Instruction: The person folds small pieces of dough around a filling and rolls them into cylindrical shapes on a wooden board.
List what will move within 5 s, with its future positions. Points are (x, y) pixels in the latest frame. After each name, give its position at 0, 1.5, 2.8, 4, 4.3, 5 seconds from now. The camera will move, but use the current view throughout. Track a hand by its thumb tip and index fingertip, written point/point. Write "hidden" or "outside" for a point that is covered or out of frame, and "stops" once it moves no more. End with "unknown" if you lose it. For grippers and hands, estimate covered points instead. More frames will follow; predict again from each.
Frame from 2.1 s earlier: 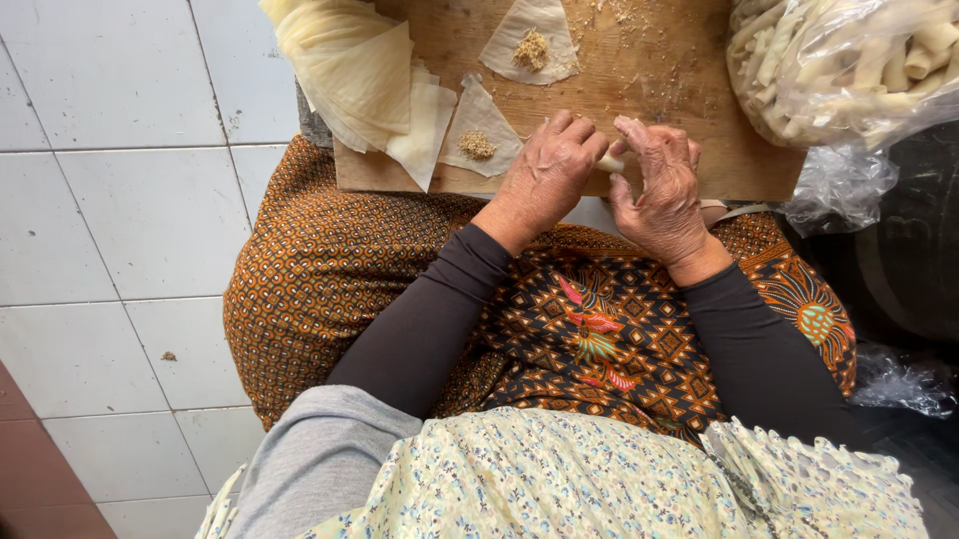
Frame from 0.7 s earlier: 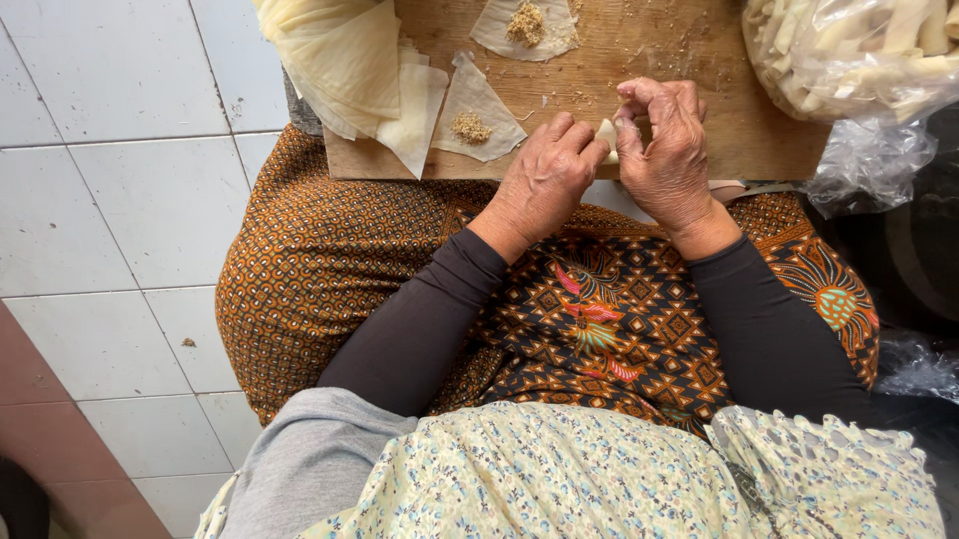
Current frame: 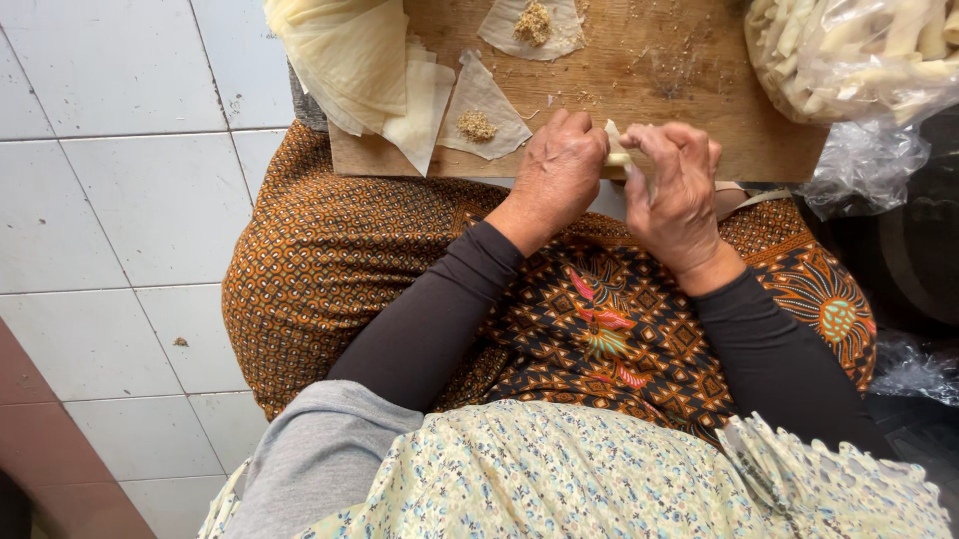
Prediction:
left hand: (591, 159)/(594, 156) (607, 140)/(607, 131) (479, 120)/(479, 112) (513, 121)/(501, 108) (512, 105)/(507, 92) (511, 121)/(507, 117)
right hand: (632, 171)/(634, 135) (621, 143)/(640, 95) (601, 136)/(557, 100) (547, 123)/(558, 122) (545, 115)/(545, 113) (525, 144)/(513, 130)

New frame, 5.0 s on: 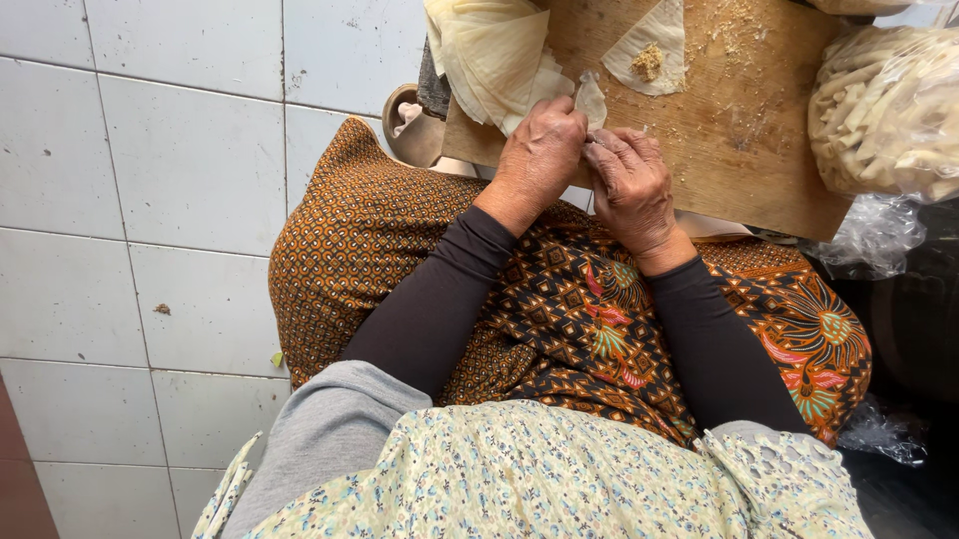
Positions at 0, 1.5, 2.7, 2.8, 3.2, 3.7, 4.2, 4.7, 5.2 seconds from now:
triangular dough wrapper with filling: (590, 111) (603, 129) (601, 106) (605, 108) (639, 127) outside hidden hidden hidden
triangular dough wrapper with filling: (649, 55) (649, 55) (649, 55) (649, 55) (649, 55) (649, 55) (649, 55) (649, 34) (664, 24)
left hand: (576, 139)/(574, 134) (581, 157)/(582, 152) (578, 133)/(579, 118) (581, 130)/(582, 115) (610, 128)/(609, 121) (622, 118)/(614, 108) (597, 59)/(586, 48) (592, 55)/(593, 36) (630, 44)/(626, 33)
right hand: (593, 159)/(589, 144) (600, 165)/(599, 143) (595, 148)/(609, 102) (592, 145)/(605, 100) (613, 140)/(632, 115) outside (669, 94)/(686, 78) (659, 81)/(669, 76) (665, 58)/(673, 37)

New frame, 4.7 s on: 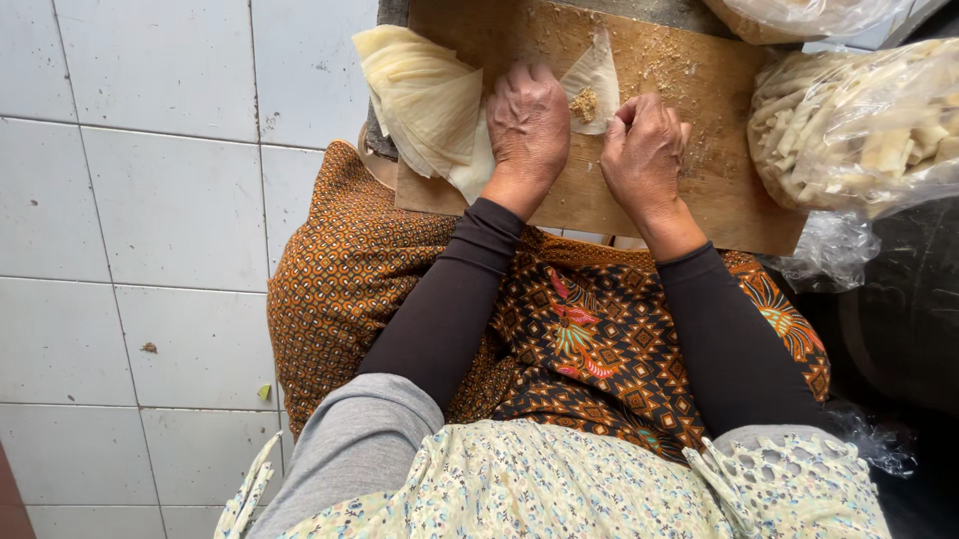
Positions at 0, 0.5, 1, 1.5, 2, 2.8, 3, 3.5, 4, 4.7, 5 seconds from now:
triangular dough wrapper with filling: (590, 91) (602, 85) (598, 82) (597, 73) (598, 70) (590, 115) (589, 117) (589, 116) (587, 113) (595, 117) (602, 116)
left hand: (546, 101)/(546, 84) (582, 89)/(577, 80) (569, 91)/(579, 73) (580, 109)/(576, 103) (566, 102)/(571, 94) (564, 130)/(566, 132) (564, 146)/(563, 146) (567, 131)/(566, 129) (571, 148)/(568, 139) (566, 147)/(568, 133) (564, 135)/(567, 120)
right hand: (614, 122)/(622, 118) (613, 106)/(618, 87) (602, 124)/(593, 107) (600, 99)/(604, 99) (591, 110)/(597, 106) (584, 146)/(589, 140) (588, 154)/(585, 145) (586, 170)/(590, 129) (578, 178)/(592, 127) (578, 166)/(591, 111) (586, 159)/(592, 109)

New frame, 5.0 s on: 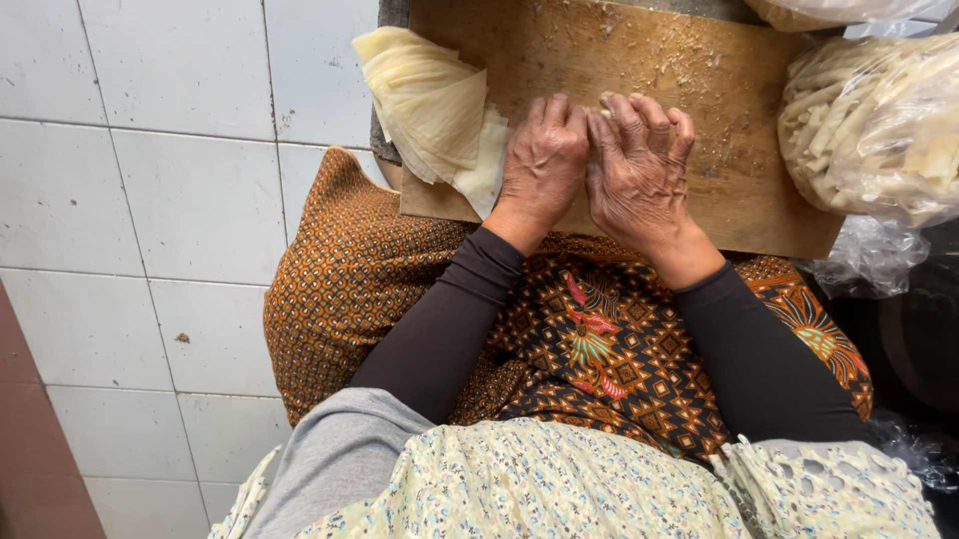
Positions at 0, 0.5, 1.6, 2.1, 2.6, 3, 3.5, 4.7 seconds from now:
triangular dough wrapper with filling: (599, 117) (652, 141) hidden hidden hidden hidden hidden hidden
left hand: (571, 133)/(573, 118) (552, 116)/(555, 102) (528, 248)/(523, 241) (526, 212)/(524, 206) (533, 215)/(527, 207) (530, 213)/(524, 206) (529, 214)/(521, 207) (526, 216)/(516, 211)
right hand: (594, 158)/(599, 107) (662, 156)/(676, 151) (957, 149)/outside (561, 211)/(560, 166) (582, 156)/(551, 137) (591, 138)/(562, 127) (593, 142)/(579, 150) (672, 139)/(639, 149)

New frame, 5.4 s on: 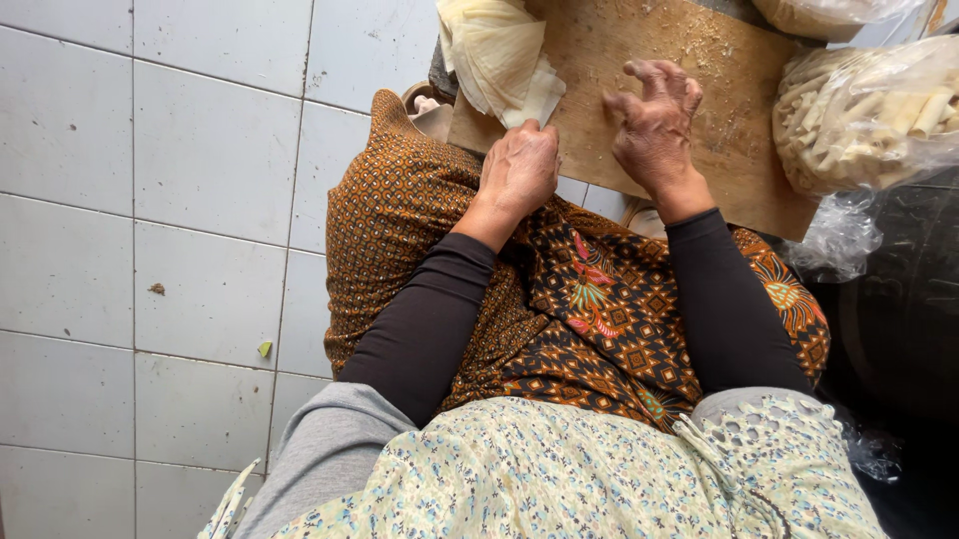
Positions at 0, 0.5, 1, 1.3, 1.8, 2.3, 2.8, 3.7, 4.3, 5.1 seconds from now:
plain triangular dough wrapper: (539, 97) (539, 97) (539, 97) (539, 97) (539, 97) (539, 97) (539, 97) (539, 97) (539, 97) (528, 126)
left hand: (557, 157)/(547, 150) (545, 153)/(548, 147) (553, 160)/(547, 143) (555, 162)/(545, 146) (547, 154)/(560, 123) (562, 146)/(567, 119) (562, 217)/(567, 208) (544, 215)/(547, 207) (535, 193)/(538, 189) (508, 130)/(515, 137)
right hand: (634, 114)/(610, 100) outside unknown

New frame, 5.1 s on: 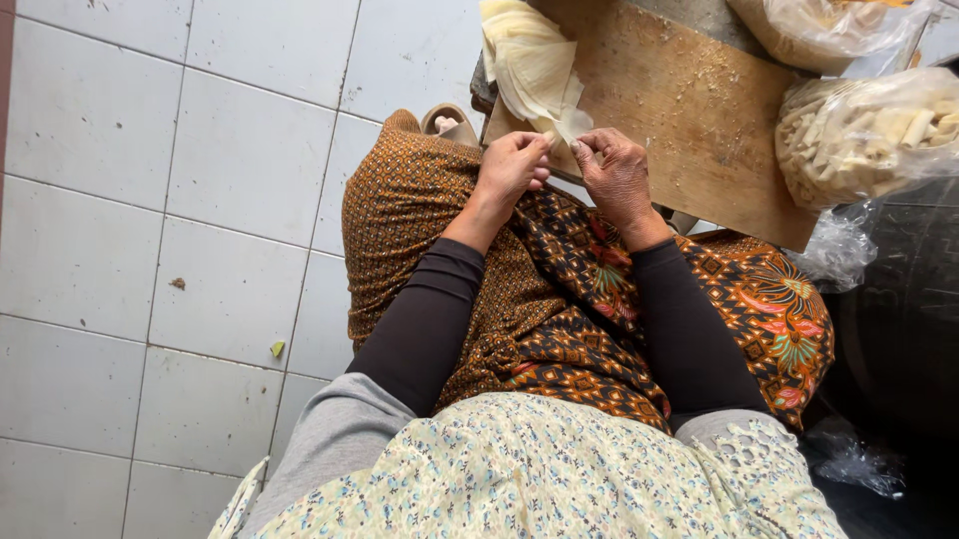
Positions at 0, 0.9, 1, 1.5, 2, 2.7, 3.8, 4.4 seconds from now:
plain triangular dough wrapper: (568, 129) (579, 169) (583, 164) (761, 49) (748, 41) (604, 115) (626, 91) (626, 96)
left hand: (548, 134)/(552, 141) (565, 161)/(572, 156) (567, 162)/(571, 158) (576, 157)/(576, 160) (578, 160)/(574, 163) (577, 151)/(570, 153) (603, 106)/(604, 121) (606, 119)/(604, 106)
right hand: (576, 145)/(578, 142) (600, 159)/(589, 149) (605, 157)/(598, 147) (758, 64)/(760, 56) (770, 37)/(771, 35) (616, 130)/(625, 114) (641, 120)/(641, 99) (669, 98)/(673, 70)

